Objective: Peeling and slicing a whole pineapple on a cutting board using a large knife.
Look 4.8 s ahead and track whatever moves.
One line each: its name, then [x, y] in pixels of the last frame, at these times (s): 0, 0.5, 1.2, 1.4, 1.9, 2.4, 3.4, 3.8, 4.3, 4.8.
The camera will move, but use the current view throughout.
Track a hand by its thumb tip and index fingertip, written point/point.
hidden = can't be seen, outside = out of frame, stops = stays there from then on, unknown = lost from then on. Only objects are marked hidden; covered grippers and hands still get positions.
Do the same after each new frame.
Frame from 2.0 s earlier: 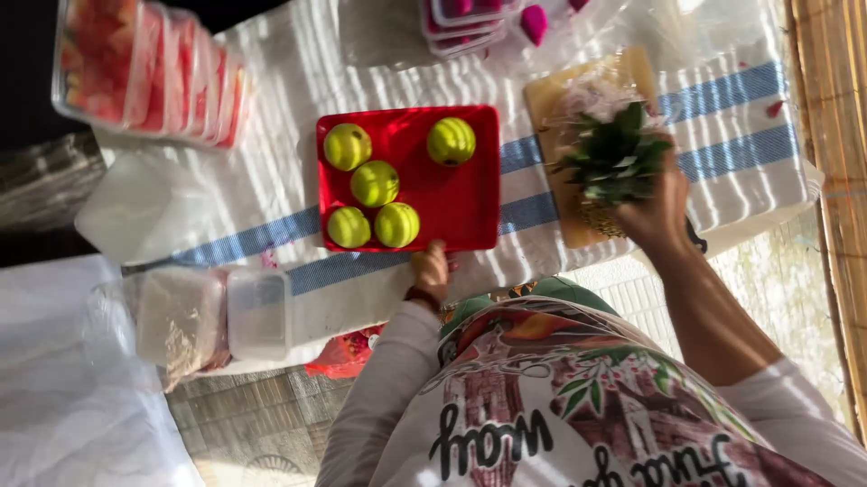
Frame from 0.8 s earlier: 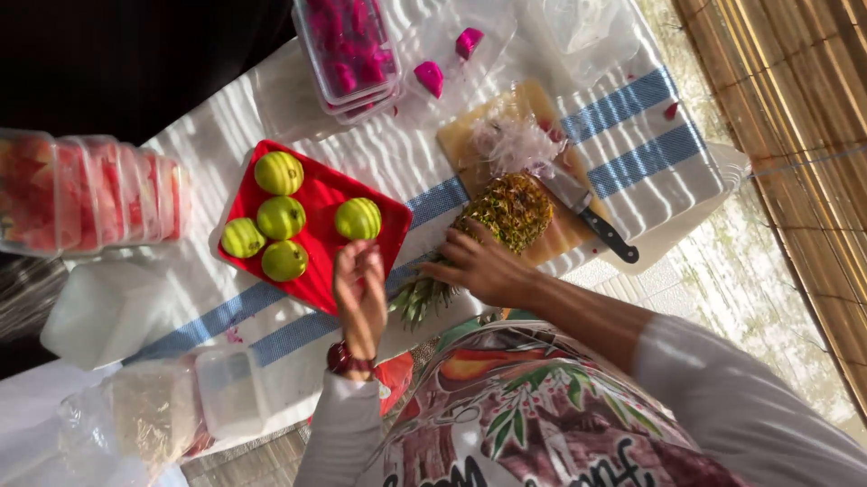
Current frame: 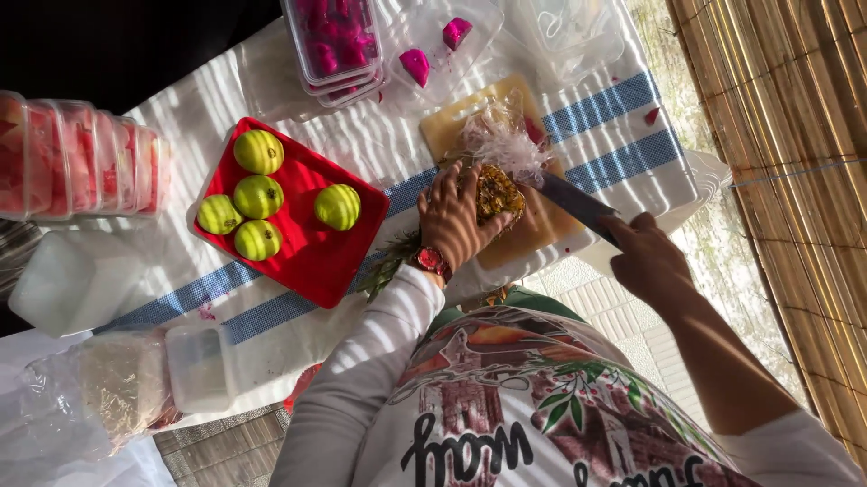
pineapple: [485, 203] [480, 211] [477, 210] [478, 207] [482, 206] [483, 201] [482, 200] [479, 201] [475, 209] [477, 237]
large black-handled knife: [580, 206] [531, 163] [548, 179] [546, 190] [528, 206] [508, 181] [528, 208] [519, 213] [522, 220] [528, 215]
leafy pineapple crown: [390, 261] [384, 268] [388, 272] [390, 270] [395, 277] [396, 277] [393, 279] [395, 279] [396, 289] [413, 308]
left hand: [511, 215]/[474, 164] [460, 166]/[451, 157] [496, 217]/[456, 182] [507, 232]/[465, 173] [505, 237]/[467, 176] [502, 232]/[463, 177] [502, 226]/[461, 174] [510, 225]/[458, 177] [517, 230]/[455, 174] [409, 190]/[331, 139]
right hand: [622, 263]/[599, 225] [578, 223]/[567, 192] [588, 215]/[577, 195] [598, 241]/[592, 220] [573, 266]/[582, 263] [552, 238]/[558, 236] [565, 252]/[570, 251] [530, 234]/[536, 236] [544, 230]/[552, 236] [543, 238]/[552, 235]

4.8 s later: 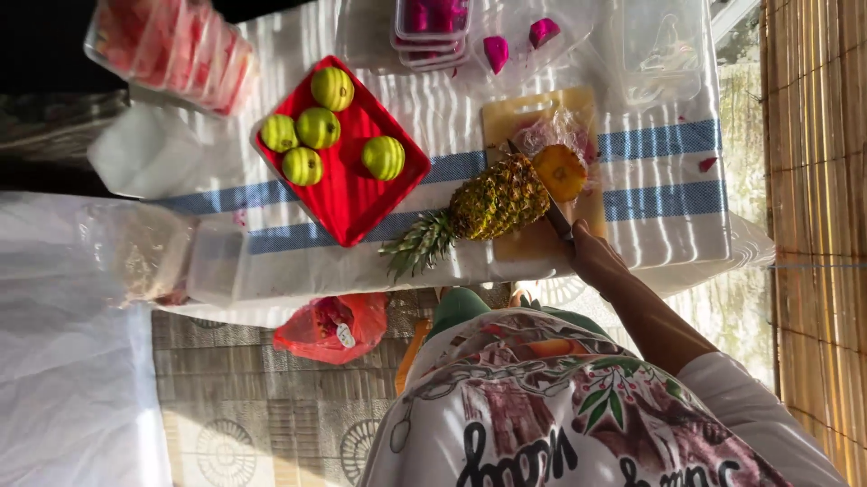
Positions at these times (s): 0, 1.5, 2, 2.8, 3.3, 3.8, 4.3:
pineapple: [499, 198] [491, 195] [520, 160] [518, 165] [520, 169] [534, 171] [534, 176]
large black-handled knife: [554, 214] [612, 190] [527, 208] [522, 225] [512, 220] [535, 232] [539, 242]
leafy pineapple crown: [420, 242] [421, 249] [445, 235] [442, 235] [445, 235] [456, 232] [459, 236]
left hand: [452, 131]/[400, 67] [464, 245]/[440, 233] [487, 219]/[471, 204] [492, 220]/[470, 208] [496, 226]/[473, 212] [510, 227]/[481, 214] [497, 230]/[479, 214]
right hand: [562, 246]/[572, 247] [605, 233]/[617, 246] [558, 255]/[574, 256] [546, 260]/[561, 259] [531, 253]/[542, 240] [551, 268]/[566, 268] [540, 261]/[554, 257]

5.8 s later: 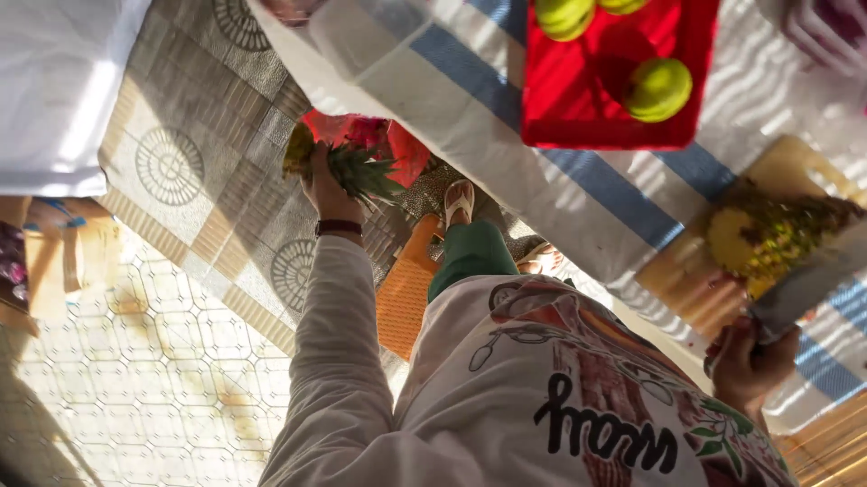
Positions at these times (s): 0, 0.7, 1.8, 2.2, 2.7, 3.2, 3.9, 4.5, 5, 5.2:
pineapple: [769, 238] [769, 238] [769, 238] [769, 238] [779, 231] [738, 258] [735, 275] [728, 246] [714, 213] [719, 214]
large black-handled knife: [806, 284] [684, 316] [824, 266] outside [848, 272] outside [828, 314] [759, 299] [798, 283] [820, 276]
tan cutting board: [752, 243] [752, 243] [752, 243] [752, 243] [752, 243] [752, 243] [752, 243] [755, 243] [738, 231] [757, 235]
leafy pineapple crown: [341, 165] [327, 138] [358, 131] stops
round pineapple end slice: [754, 261] [754, 261] [754, 261] [754, 261] [754, 261] [754, 261] [754, 261] [754, 261] [754, 261] [705, 254]
left hand: [322, 146]/[310, 141] [309, 119]/[317, 138] [396, 69]/[362, 26] [790, 229]/[845, 199] [802, 252]/[776, 185] [814, 261]/[726, 225] [747, 233]/[684, 274] [722, 201]/[674, 217] [704, 267]/[692, 173] [710, 265]/[720, 171]
right hand: [747, 321]/[760, 325] [729, 259]/[695, 289] [721, 282]/[714, 295] [793, 285]/[788, 292] [766, 282]/[760, 281] [823, 351]/[814, 330] [741, 344]/[750, 344] [685, 329]/[690, 329] [706, 299]/[715, 298] [720, 285]/[731, 289]

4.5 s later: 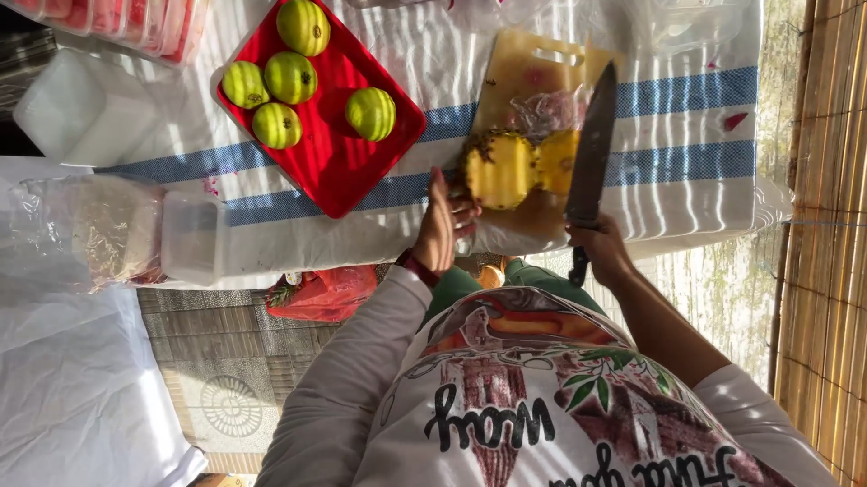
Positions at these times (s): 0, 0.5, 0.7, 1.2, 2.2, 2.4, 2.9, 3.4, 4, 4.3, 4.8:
pineapple: [500, 169] [469, 158] [471, 156] [474, 151] [480, 167] [480, 168] [489, 170] [490, 174] [483, 178] stops
large black-handled knife: [591, 165] [597, 132] [594, 119] [629, 52] [598, 105] [591, 132] [544, 173] [535, 205] [507, 194] [510, 195] [514, 186]
round pineapple end slice: [558, 161] [558, 161] [538, 165] [551, 94] [556, 103] stops
left hand: [429, 166]/[456, 181] [499, 197]/[419, 155] [504, 191]/[426, 141] [497, 179]/[444, 142] [495, 209]/[434, 137] [511, 201]/[435, 150] [498, 215]/[456, 141] [498, 216]/[453, 149] [490, 220]/[455, 141] stops
right hand: [569, 234]/[571, 231] [555, 202]/[564, 193] [545, 187]/[559, 181] [583, 112]/[596, 95] [598, 174]/[596, 166] [594, 200]/[602, 199] [584, 236]/[596, 225] [561, 258]/[569, 246] [536, 267]/[537, 251] [542, 275]/[540, 251] [552, 252]/[546, 235]

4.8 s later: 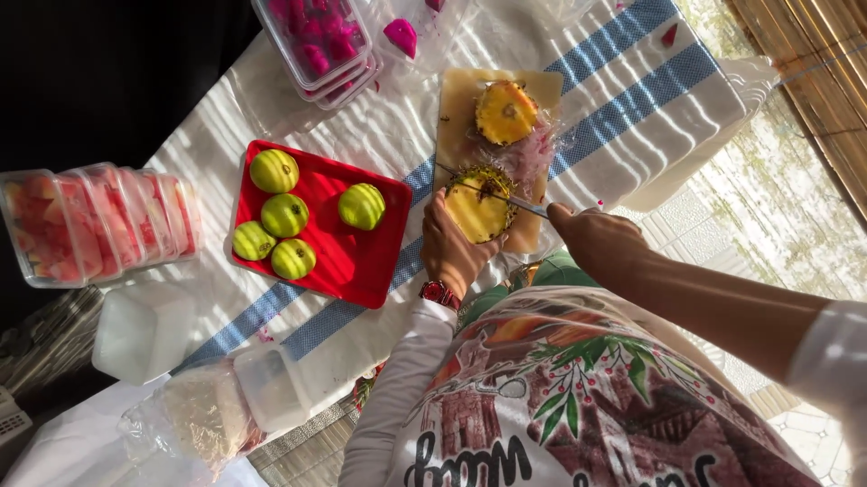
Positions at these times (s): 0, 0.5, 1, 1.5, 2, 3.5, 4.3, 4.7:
pineapple: [480, 204] [480, 203] [480, 205] [476, 208] [478, 208] [479, 232] [472, 209] [469, 208]
large black-handled knife: [512, 200] [498, 182] [505, 179] [505, 177] [514, 194] [498, 180] [505, 203] [475, 197]
left hand: [506, 237]/[440, 191] [503, 239]/[440, 191] [502, 240]/[437, 193] [490, 245]/[437, 194] [498, 240]/[438, 187] [482, 273]/[455, 201] [476, 236]/[431, 199] [459, 197]/[433, 191]
right hand: [579, 237]/[565, 226] [549, 211]/[541, 203] [553, 202]/[546, 189] [546, 204]/[551, 195] [550, 221]/[555, 214] [529, 205]/[543, 203] [558, 237]/[574, 237] [531, 242]/[541, 237]

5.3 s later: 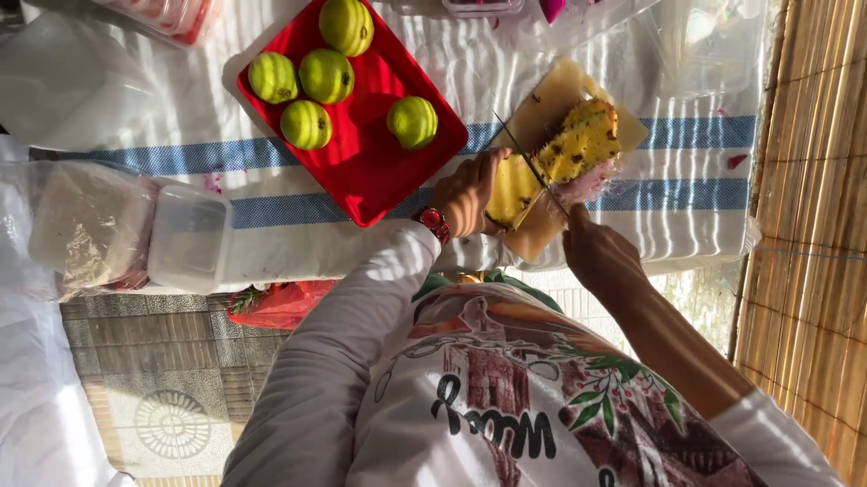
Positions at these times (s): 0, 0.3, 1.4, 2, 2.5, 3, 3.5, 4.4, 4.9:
large black-handled knife: [539, 176] [528, 162] [538, 206] [569, 212] [571, 208] [549, 179] [551, 195] [542, 208] [533, 214]
left hand: [514, 161]/[497, 144] [511, 172]/[494, 147] [506, 229]/[513, 146] [485, 206]/[539, 153] [523, 186]/[492, 144] [528, 196]/[500, 144] [527, 197]/[503, 145] [523, 203]/[499, 149] [524, 209]/[495, 156]
right hand: [560, 239]/[567, 236] [548, 221]/[555, 220] [550, 243]/[559, 244] [580, 244]/[587, 249] [592, 261]/[603, 263] [572, 244]/[578, 244] [570, 250]/[580, 235] [549, 244]/[554, 243] [557, 266]/[554, 261]

